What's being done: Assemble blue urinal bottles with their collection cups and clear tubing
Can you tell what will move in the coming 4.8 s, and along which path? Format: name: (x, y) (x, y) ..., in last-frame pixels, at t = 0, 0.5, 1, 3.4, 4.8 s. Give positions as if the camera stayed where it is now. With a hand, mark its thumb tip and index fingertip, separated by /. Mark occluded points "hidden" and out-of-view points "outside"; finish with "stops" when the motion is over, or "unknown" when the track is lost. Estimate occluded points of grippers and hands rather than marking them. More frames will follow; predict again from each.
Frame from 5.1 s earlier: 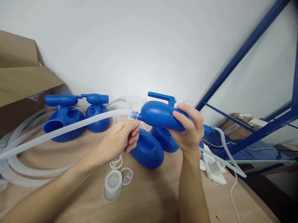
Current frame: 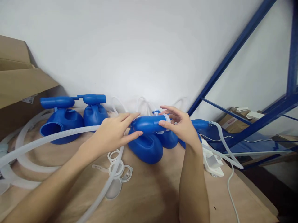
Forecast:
blue collection cup: (149, 125) (147, 115) (147, 123) (132, 110) (132, 110)
blue urinal bottle: (147, 147) (144, 145) (142, 146) (130, 122) (134, 127)
clear corrugated tube: (51, 138) (60, 155) (60, 142) (165, 185) (165, 185)
white plastic rim ring: (116, 168) (116, 168) (116, 168) hidden (103, 173)
left hand: (142, 132)/(139, 114) (141, 120)/(140, 116) (143, 128)/(141, 125) (113, 136)/(117, 129) (128, 153)/(126, 145)
right hand: (155, 121)/(158, 107) (152, 148)/(149, 136) (144, 140)/(149, 137) (136, 114)/(139, 111) (100, 184)/(96, 170)

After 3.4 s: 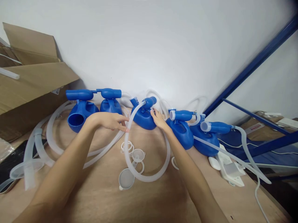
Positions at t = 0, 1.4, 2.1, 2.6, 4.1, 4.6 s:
blue urinal bottle: (144, 118) (149, 124) stops
blue urinal bottle: (111, 108) (111, 108) (114, 114) (120, 126) (99, 167) (105, 163)
blue collection cup: (111, 94) (111, 94) (116, 94) (133, 95) (109, 131) (118, 127)
white plastic rim ring: hidden (121, 164) (127, 153) (143, 140) (128, 127) (129, 129)
left hand: (131, 131)/(132, 124) (143, 148)/(140, 140) (120, 107)/(119, 108) (133, 109)/(133, 108) (93, 152)/(99, 141) (122, 135)/(121, 121)
right hand: (151, 110)/(152, 107) (117, 173)/(113, 160) (126, 160)/(122, 148) (140, 142)/(139, 134) (128, 127)/(127, 115) (125, 134)/(128, 121)

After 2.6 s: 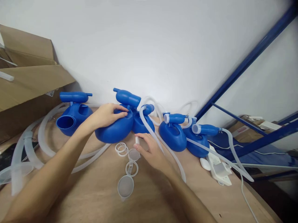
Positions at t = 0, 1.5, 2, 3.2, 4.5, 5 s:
blue urinal bottle: (115, 128) (94, 169) (103, 164) (103, 160) (79, 173) (87, 164)
blue collection cup: (128, 98) (104, 133) (114, 129) (117, 129) (104, 146) (110, 142)
white plastic rim ring: (137, 141) (123, 129) (124, 131) (127, 130) (110, 156) (112, 153)
left hand: (128, 112)/(128, 111) (87, 153)/(93, 143) (117, 137)/(116, 123) (118, 137)/(118, 126) (92, 149)/(115, 144) (93, 144)/(123, 138)
right hand: (134, 144)/(133, 136) (123, 129)/(122, 118) (119, 136)/(123, 124) (130, 112)/(117, 106) unknown

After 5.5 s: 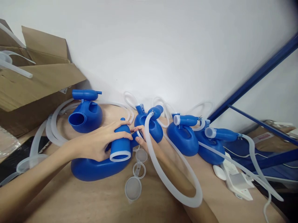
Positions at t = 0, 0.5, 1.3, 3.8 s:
blue urinal bottle: (98, 166) (101, 168) (99, 170) (113, 119)
blue collection cup: (121, 142) (125, 147) (124, 151) (120, 96)
white plastic rim ring: (120, 156) (124, 163) (122, 166) (128, 97)
left hand: (110, 149)/(131, 140) (114, 153)/(134, 144) (113, 155)/(134, 147) (117, 104)/(121, 88)

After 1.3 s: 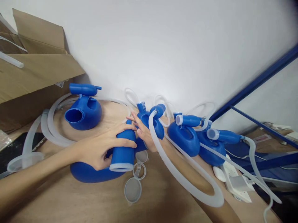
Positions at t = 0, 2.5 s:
blue urinal bottle: (97, 169) (112, 116)
blue collection cup: (124, 151) (120, 92)
white plastic rim ring: (122, 167) (129, 94)
left hand: (112, 156)/(136, 148) (117, 101)/(122, 83)

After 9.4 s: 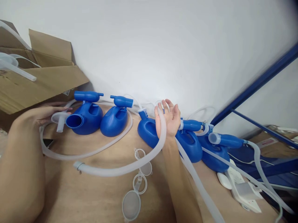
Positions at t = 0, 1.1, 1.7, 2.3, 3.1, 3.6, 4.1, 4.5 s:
blue urinal bottle: (114, 121) (114, 121) (114, 121) (116, 123) (124, 136) (124, 146) (123, 139) (121, 133)
blue collection cup: (122, 102) (122, 102) (122, 102) (125, 102) (138, 108) (144, 118) (146, 166) (138, 172)
white plastic rim ring: (133, 103) (133, 103) (134, 103) (135, 103) hidden hidden (159, 176) (137, 185)
clear corrugated tube with funnel cap: (156, 149) (150, 137) (152, 101) (145, 134) (149, 137) (149, 139) (148, 136) (151, 135)
left hand: (74, 107)/(71, 100) (92, 85)/(73, 48) (145, 118)/(149, 99) (122, 115)/(118, 106) (133, 122)/(131, 102) (133, 128)/(132, 110) unknown
right hand: (178, 103)/(168, 101) (148, 111)/(147, 106) (128, 127)/(132, 107) (149, 109)/(149, 101) (156, 104)/(157, 100) stops

